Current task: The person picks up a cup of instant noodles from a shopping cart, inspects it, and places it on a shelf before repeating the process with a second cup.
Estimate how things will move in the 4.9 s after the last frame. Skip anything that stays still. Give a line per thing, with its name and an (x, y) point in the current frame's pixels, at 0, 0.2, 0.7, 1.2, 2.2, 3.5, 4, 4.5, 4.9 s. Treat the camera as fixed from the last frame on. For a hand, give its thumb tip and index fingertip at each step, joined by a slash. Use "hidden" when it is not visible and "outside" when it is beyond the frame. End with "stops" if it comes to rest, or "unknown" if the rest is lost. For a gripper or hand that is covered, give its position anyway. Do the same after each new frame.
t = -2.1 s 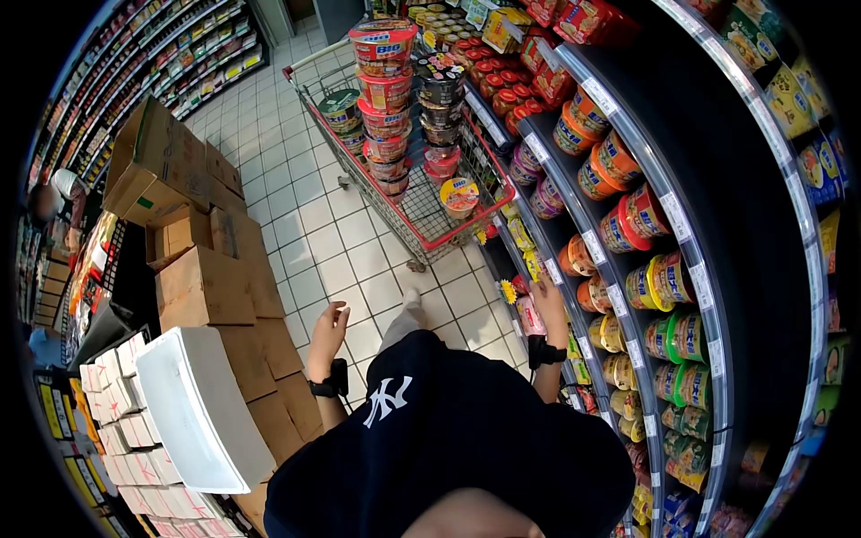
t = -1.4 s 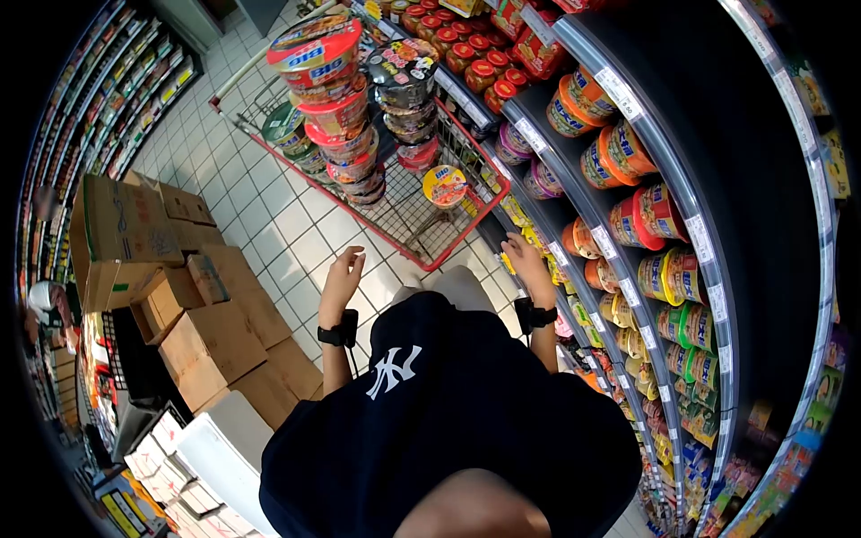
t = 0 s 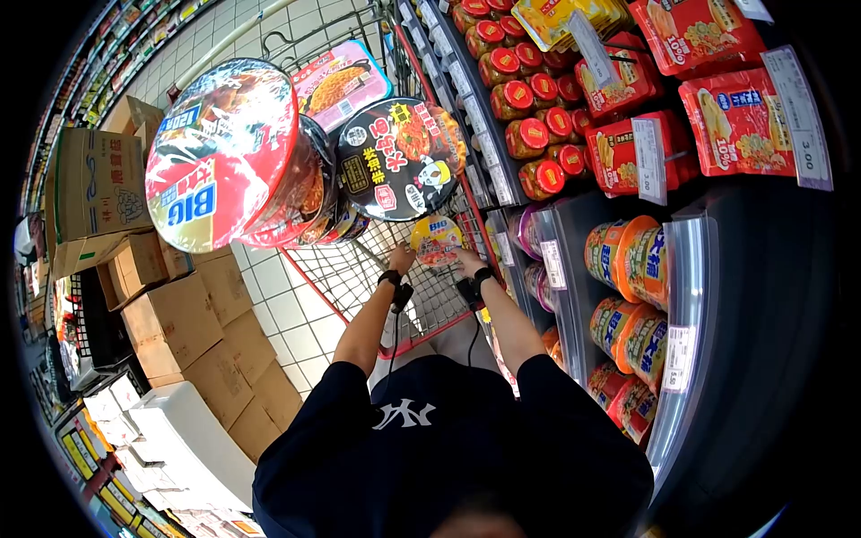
yellow BIG instant noodle cup: (436, 241) (438, 244) (433, 241) (426, 251) (374, 419) outside outside stops
left hand: (414, 247)/(404, 237) (420, 244)/(411, 231) (416, 237)/(408, 227) (404, 255)/(400, 254) (284, 441)/(294, 385) outside outside outside outside
right hand: (449, 245)/(453, 247) (449, 240)/(451, 242) (443, 240)/(446, 247) (443, 249)/(451, 251) (414, 434)/(462, 388) outside outside outside outside

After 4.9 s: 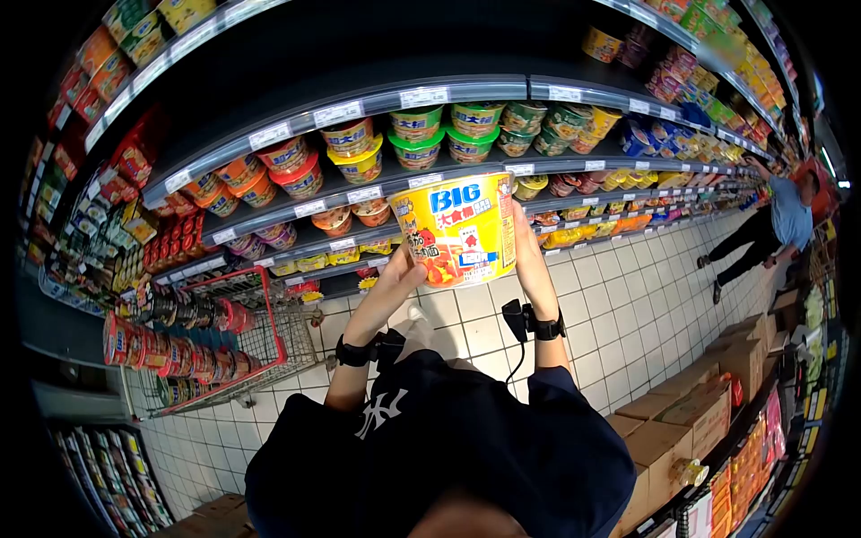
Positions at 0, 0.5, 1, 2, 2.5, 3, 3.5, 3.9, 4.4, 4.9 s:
yellow BIG instant noodle cup: (457, 230) (537, 186) (577, 145) (606, 121) (653, 129) (684, 137) (680, 141) (673, 125) (660, 90) (640, 74)
left hand: (425, 261)/(425, 229) (509, 186)/(513, 174) (556, 131)/(560, 127) (603, 116)/(587, 91) (648, 112)/(638, 97) (683, 123)/(670, 108) (684, 133)/(668, 116) (678, 120)/(659, 104) (667, 88)/(649, 74) (645, 74)/(632, 61)
right hand: (521, 207)/(495, 194) (580, 202)/(583, 182) (612, 167)/(620, 151) (619, 136)/(642, 129) (671, 144)/(685, 138) (703, 155)/(711, 144) (700, 159)/(702, 147) (698, 142)/(699, 129) (687, 104)/(684, 91) (665, 83)/(660, 73)

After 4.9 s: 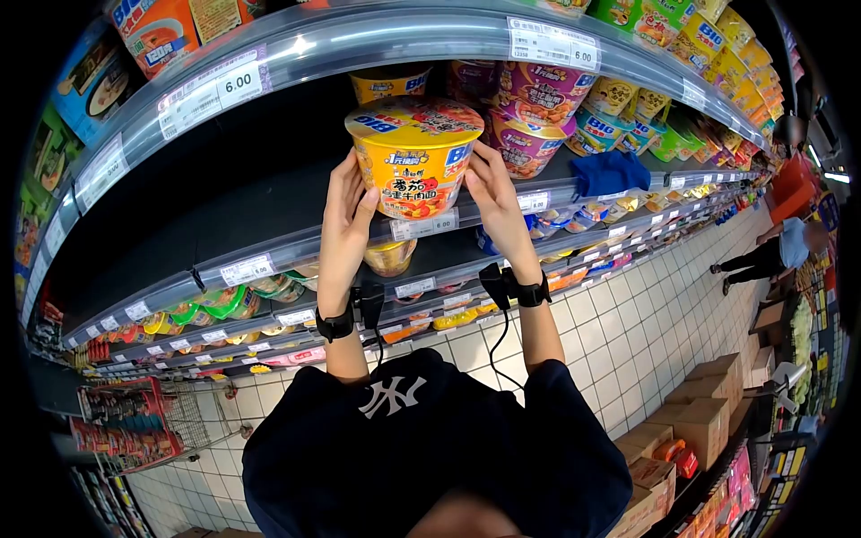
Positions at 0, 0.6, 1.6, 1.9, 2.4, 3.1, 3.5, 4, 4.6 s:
left hand: (377, 182)/(361, 149) (377, 170)/(364, 136) (373, 171)/(357, 146) (370, 171)/(355, 140) (371, 225)/(367, 192) (374, 394)/(365, 380) (382, 398)/(371, 383) (322, 449)/(313, 436) (270, 512)/(263, 503)
right hand: (469, 168)/(469, 138) (460, 155)/(460, 127) (460, 149)/(454, 128) (465, 151)/(465, 124) (495, 239)/(482, 222) (511, 306)/(513, 314) (501, 318)/(496, 309) (423, 350)/(416, 335) (319, 362)/(311, 346)

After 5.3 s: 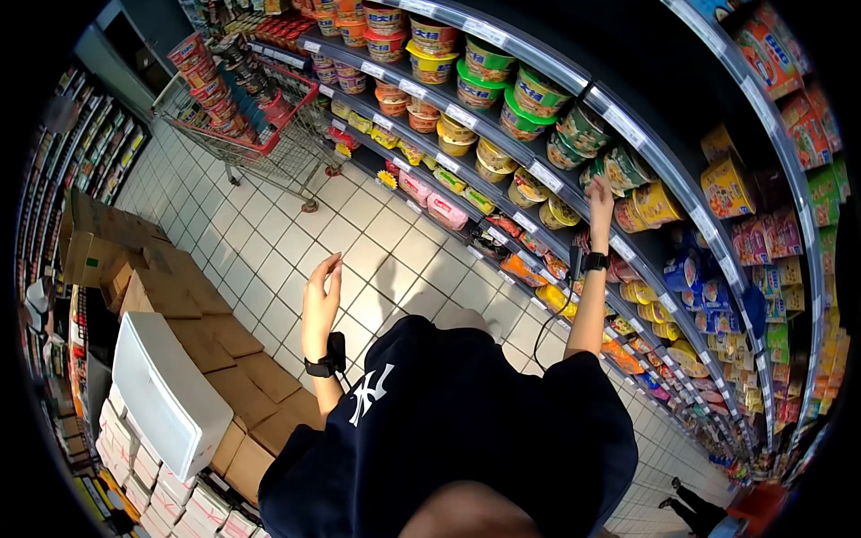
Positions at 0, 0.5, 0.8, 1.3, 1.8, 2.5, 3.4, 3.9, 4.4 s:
left hand: (338, 264)/(338, 254) (283, 296)/(281, 288) (262, 302)/(260, 296) (202, 265)/(201, 261) (192, 208)/(193, 207) (181, 164)/(183, 164) (167, 103)/(166, 101) (181, 67)/(171, 64) (180, 57)/(174, 53)
right hand: (595, 184)/(596, 172) (487, 197)/(484, 190) (423, 184)/(421, 178) (324, 148)/(323, 146) (303, 123)/(304, 121) (289, 99)/(292, 99) (201, 54)/(211, 41) (188, 57)/(206, 35) unknown

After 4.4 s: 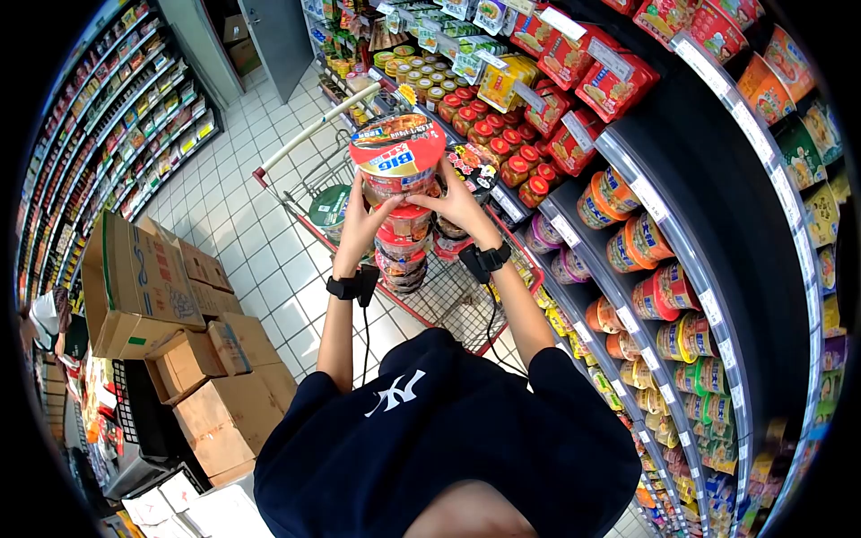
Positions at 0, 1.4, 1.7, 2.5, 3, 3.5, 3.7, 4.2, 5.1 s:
red BIG instant noodle cup: (398, 156) (582, 221) (630, 266) (687, 386) (694, 443) (705, 486) (704, 498) (715, 503) (728, 477)
left hand: (402, 195)/(373, 158) (550, 294)/(528, 201) (589, 342)/(589, 244) (656, 446)/(672, 364) (668, 482)/(687, 418) (688, 507)/(708, 455) (691, 512)/(710, 467) (708, 505)/(725, 474) (725, 470)/(737, 451)

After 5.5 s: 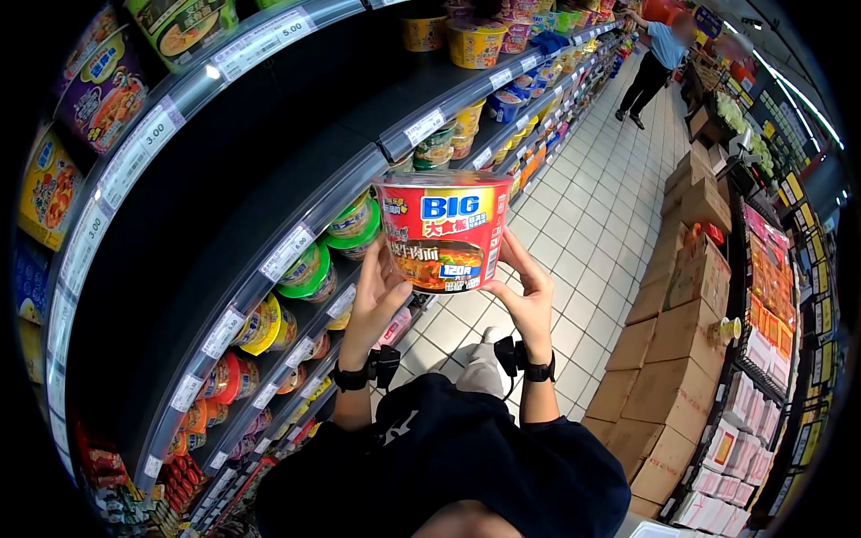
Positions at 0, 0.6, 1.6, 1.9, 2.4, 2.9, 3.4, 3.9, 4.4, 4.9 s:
red BIG instant noodle cup: (444, 231) (531, 179) (566, 142) (538, 151) (501, 169) (499, 159) (497, 153) (498, 127) (461, 87) (428, 60)
left hand: (411, 281)/(384, 226) (509, 214)/(483, 173) (576, 175)/(530, 142) (551, 186)/(505, 158) (515, 200)/(471, 173) (511, 187)/(468, 159) (508, 183)/(465, 155) (512, 170)/(466, 137) (480, 128)/(422, 110) (422, 98)/(395, 81)
right hand: (476, 286)/(503, 226) (555, 222)/(572, 179) (595, 169)/(584, 142) (573, 161)/(557, 151) (536, 170)/(525, 170) (534, 167)/(525, 165) (533, 162)/(524, 160) (537, 142)/(529, 144) (500, 99)/(486, 87) (470, 52)/(452, 49)

